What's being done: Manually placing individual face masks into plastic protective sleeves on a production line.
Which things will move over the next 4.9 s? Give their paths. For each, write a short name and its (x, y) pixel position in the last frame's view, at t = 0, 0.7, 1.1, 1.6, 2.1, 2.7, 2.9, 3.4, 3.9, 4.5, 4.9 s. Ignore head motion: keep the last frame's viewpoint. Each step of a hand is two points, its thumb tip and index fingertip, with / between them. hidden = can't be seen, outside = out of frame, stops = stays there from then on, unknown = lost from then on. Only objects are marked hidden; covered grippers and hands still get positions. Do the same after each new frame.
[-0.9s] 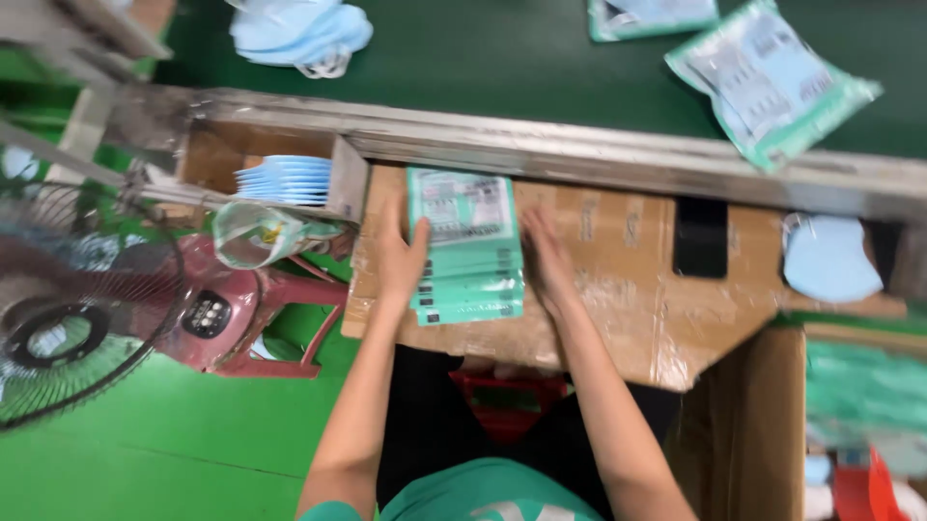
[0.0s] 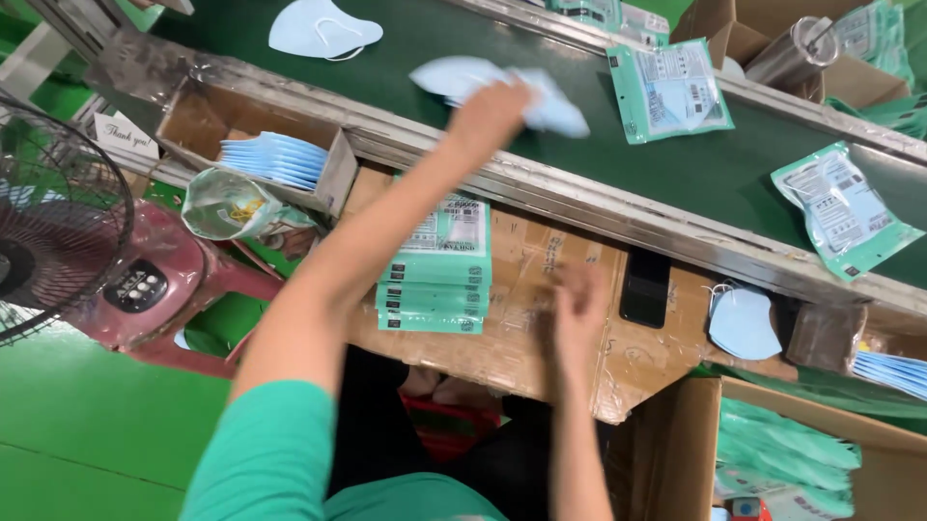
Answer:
stack of light blue face masks: (500, 95) (566, 326) (561, 334) (548, 298) (471, 289) (522, 304) (516, 305) (515, 267) (535, 343) (497, 414) (544, 419)
green and clear printed plastic sleeve: (443, 232) (443, 232) (443, 232) (433, 235) (453, 223) (525, 221) (493, 235) (527, 258) (562, 328) (536, 422) (647, 447)
left hand: (519, 119)/(532, 102) (548, 361)/(537, 275) (543, 357)/(538, 289) (433, 277)/(434, 267) (442, 268)/(451, 255) (473, 278)/(446, 251) (486, 305)/(475, 287) (510, 352)/(515, 353) (500, 352)/(505, 333) (470, 370)/(477, 366) (522, 370)/(528, 368)
right hand: (557, 287)/(584, 258) (554, 346)/(600, 301) (544, 353)/(583, 317) (570, 301)/(572, 280) (490, 277)/(497, 268) (531, 299)/(545, 298) (533, 295)/(565, 280) (528, 320)/(528, 307) (558, 357)/(590, 338) (552, 379)/(556, 382) (590, 411)/(596, 405)

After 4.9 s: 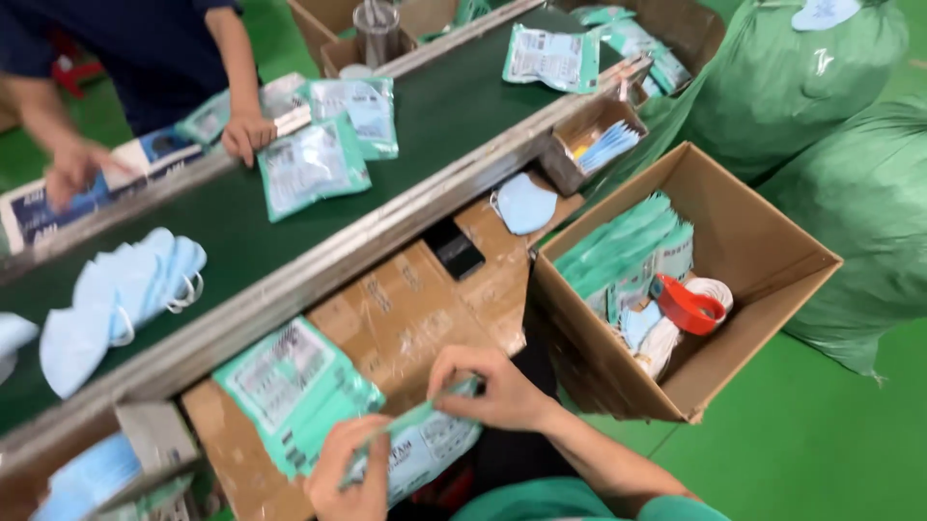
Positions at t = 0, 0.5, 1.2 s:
stack of light blue face masks: (423, 449) (382, 467) (306, 500)
green and clear printed plastic sleeve: (420, 441) (437, 390) (289, 488)
left hand: (383, 432)/(382, 428) (451, 372)/(439, 362) (288, 495)/(297, 476)
right hand: (439, 410)/(439, 401) (465, 355)/(466, 337) (574, 404)/(541, 327)

